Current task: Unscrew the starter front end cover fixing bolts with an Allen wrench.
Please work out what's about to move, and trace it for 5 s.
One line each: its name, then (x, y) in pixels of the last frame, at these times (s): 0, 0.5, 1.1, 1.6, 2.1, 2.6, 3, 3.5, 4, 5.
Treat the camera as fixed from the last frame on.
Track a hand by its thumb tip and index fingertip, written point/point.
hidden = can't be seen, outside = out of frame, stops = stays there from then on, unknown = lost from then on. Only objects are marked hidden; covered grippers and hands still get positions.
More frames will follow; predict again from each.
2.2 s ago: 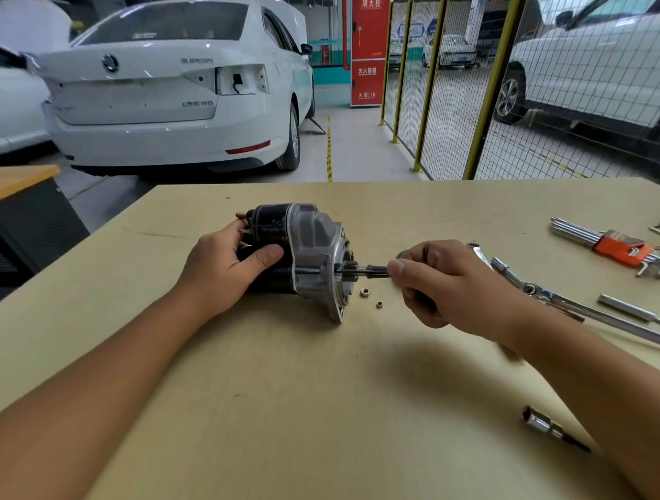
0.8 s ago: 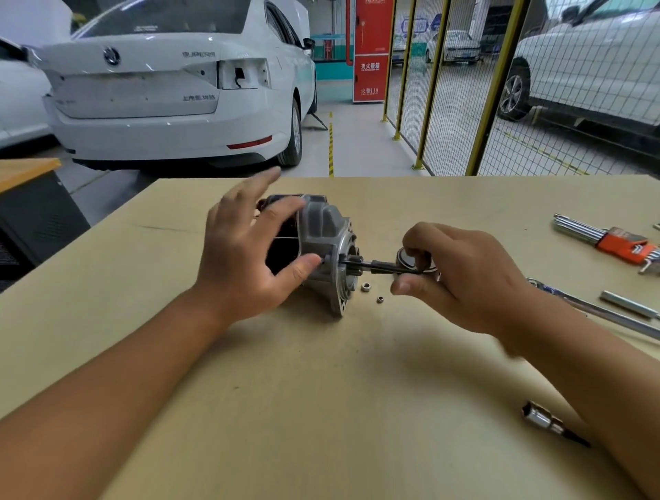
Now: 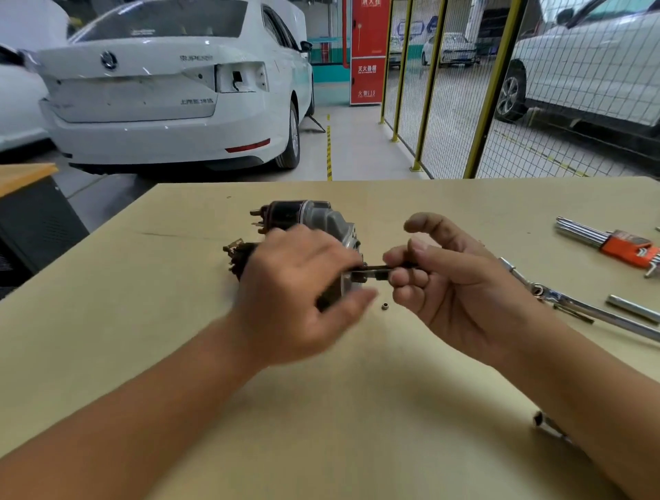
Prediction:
black and silver starter motor: (307, 232) (308, 234) (313, 252) (315, 253) (312, 247) (314, 247) (312, 245) (314, 246) (313, 245) (310, 262)
black Allen wrench: (387, 268) (393, 301) (378, 219) (383, 222) (375, 216) (375, 220) (368, 211) (373, 213) (357, 216) (347, 305)
left hand: (364, 271)/(349, 257) (359, 267)/(354, 262) (287, 231)/(291, 238) (305, 250)/(300, 254) (315, 264)/(311, 262) (315, 264)/(311, 265) (315, 263)/(310, 264) (317, 262)/(311, 263) (315, 263)/(311, 262) (317, 189)/(295, 220)
right hand: (412, 254)/(406, 231) (369, 290)/(368, 293) (365, 242)/(369, 247) (365, 242)/(373, 249) (362, 237)/(367, 242) (361, 238)/(365, 244) (353, 235)/(364, 240) (358, 233)/(369, 236) (348, 242)/(362, 242) (339, 182)/(339, 222)

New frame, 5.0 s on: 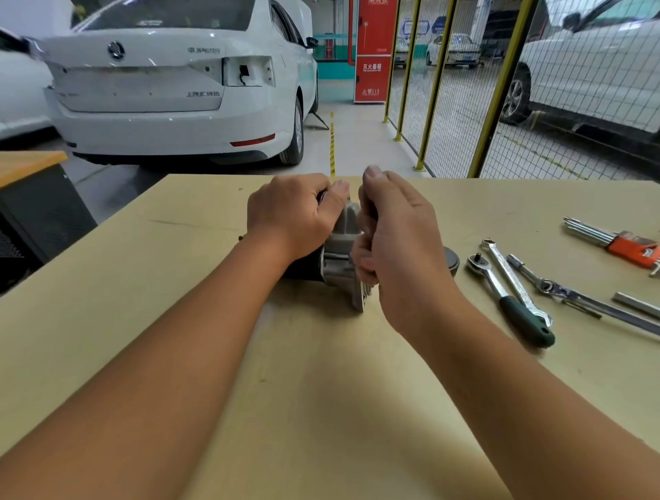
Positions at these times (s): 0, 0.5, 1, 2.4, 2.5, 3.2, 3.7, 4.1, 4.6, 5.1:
black and silver starter motor: (328, 253) (329, 252) (328, 250) (321, 247) (321, 247) (321, 247) (329, 241) (329, 241) (307, 230) (310, 229)
black Allen wrench: (368, 294) (363, 343) (369, 296) (492, 230) (489, 231) (433, 240) (406, 249) (401, 262) (417, 262) (419, 266)
chrome socket with black bit: hidden hidden hidden (596, 437) (554, 392) (458, 317) stops
left hand: (338, 181)/(315, 212) (341, 180)/(315, 213) (341, 182)/(321, 207) (590, 431)/(575, 405) (534, 384)/(519, 367) (391, 221)/(377, 243) (326, 246)/(322, 241) (335, 257)/(334, 253) (384, 257)/(378, 251) (381, 259)/(374, 253)
right hand: (366, 174)/(368, 211) (360, 349)/(345, 338) (376, 277)/(366, 272) (496, 214)/(507, 198) (493, 215)/(505, 201) (462, 216)/(475, 210) (421, 236)/(440, 239) (411, 254)/(411, 258) (399, 269)/(402, 254) (429, 263)/(448, 289)

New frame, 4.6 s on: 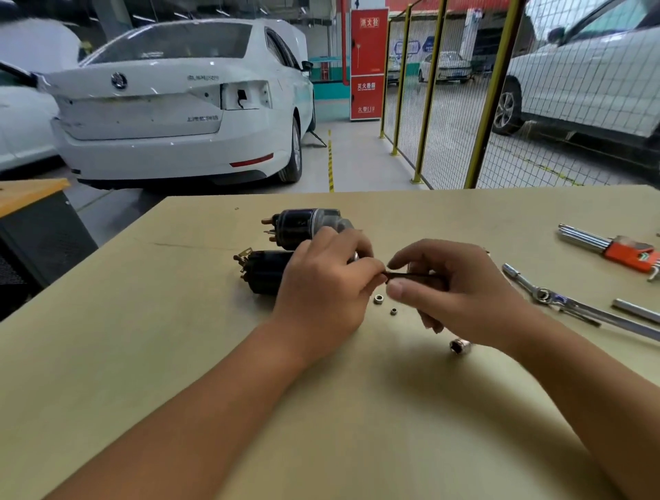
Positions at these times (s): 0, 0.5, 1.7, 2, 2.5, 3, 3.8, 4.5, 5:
black and silver starter motor: (299, 247) (302, 246) (301, 247) (300, 247) (315, 263) (329, 268) (335, 269) stops
black Allen wrench: (407, 275) (410, 279) (415, 279) (406, 280) (395, 276) (402, 275) (425, 274) (408, 278) (407, 278)
left hand: (376, 272)/(370, 266) (374, 274)/(366, 268) (374, 265)/(374, 266) (375, 270)/(374, 271) (250, 219)/(249, 219) (277, 225)/(287, 262) (279, 228)/(292, 244) stops
right hand: (389, 283)/(392, 268) (419, 276)/(440, 302) (420, 238)/(421, 225) (411, 274)/(414, 300) (399, 281)/(400, 289) (411, 268)/(410, 282) (410, 278)/(412, 277) (410, 267)/(413, 271) (412, 269)/(412, 275)

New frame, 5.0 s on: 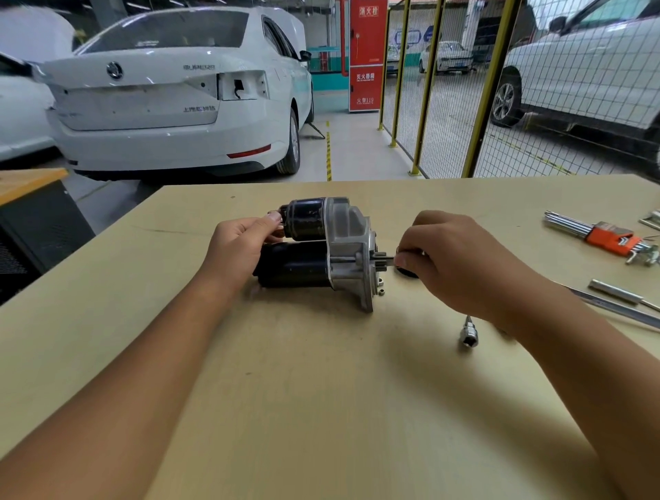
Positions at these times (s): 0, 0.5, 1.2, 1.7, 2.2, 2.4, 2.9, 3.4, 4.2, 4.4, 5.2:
left hand: (274, 211)/(287, 232) (273, 212)/(287, 233) (274, 212)/(288, 235) (274, 212)/(288, 233) (274, 211)/(291, 234) (292, 216)/(291, 216) (332, 250)/(291, 189) (340, 251)/(300, 192) (339, 250)/(300, 192) (339, 251)/(299, 192) (325, 252)/(296, 195)
right hand: (397, 250)/(397, 256) (393, 255)/(398, 253) (391, 256)/(399, 254) (395, 261)/(402, 257) (393, 259)/(399, 263) (392, 263)/(400, 260) (395, 258)/(399, 262) (396, 248)/(399, 256) (397, 253)/(403, 265) (390, 266)/(399, 265) (388, 272)/(399, 268)

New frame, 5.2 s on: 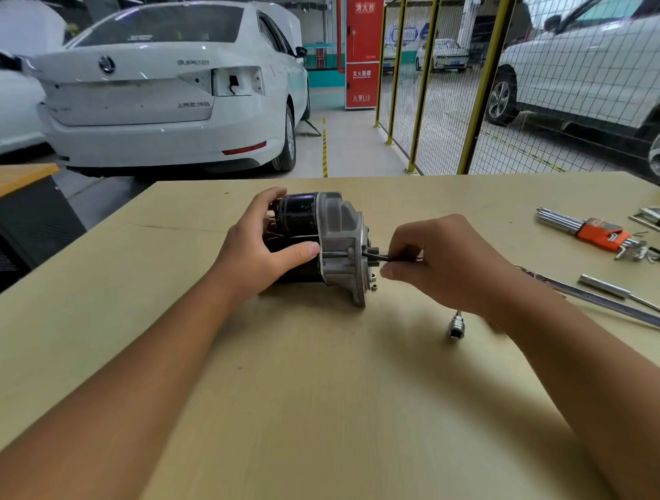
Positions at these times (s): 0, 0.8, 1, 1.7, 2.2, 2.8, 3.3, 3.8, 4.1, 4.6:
left hand: (317, 247)/(289, 190) (315, 248)/(291, 190) (316, 248)/(290, 190) (320, 249)/(290, 191) (320, 249)/(292, 191) (332, 246)/(287, 190) stops
right hand: (380, 267)/(392, 263) (382, 257)/(391, 256) (382, 256)/(396, 269) (392, 240)/(398, 254) (390, 244)/(393, 247) (399, 244)/(399, 249) (397, 255)/(400, 262) (386, 253)/(392, 265) (383, 262)/(389, 258) (386, 247)/(388, 249)

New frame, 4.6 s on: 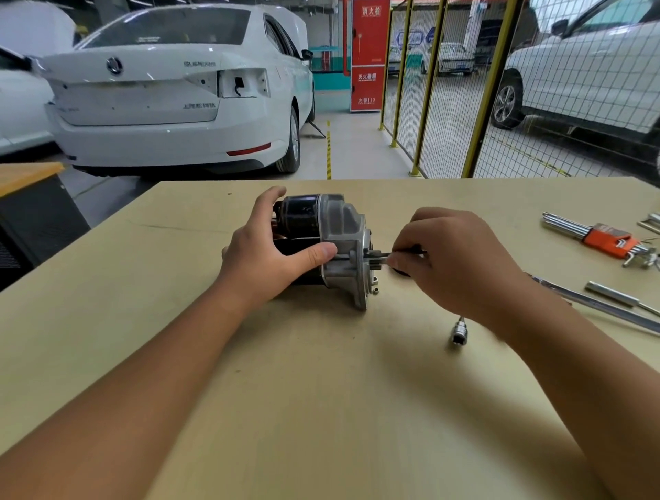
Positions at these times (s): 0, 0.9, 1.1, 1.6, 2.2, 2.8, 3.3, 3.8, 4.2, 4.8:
left hand: (335, 245)/(288, 189) (303, 221)/(291, 202) (298, 216)/(290, 201) (310, 232)/(291, 198) (325, 244)/(290, 191) (334, 248)/(290, 190) stops
right hand: (388, 250)/(390, 252) (385, 261)/(397, 257) (389, 262)/(388, 261) (393, 245)/(402, 260) (391, 246)/(396, 264) (393, 248)/(400, 266) (391, 250)/(398, 269) (395, 247)/(402, 268) (397, 244)/(401, 264) (389, 262)/(404, 272)

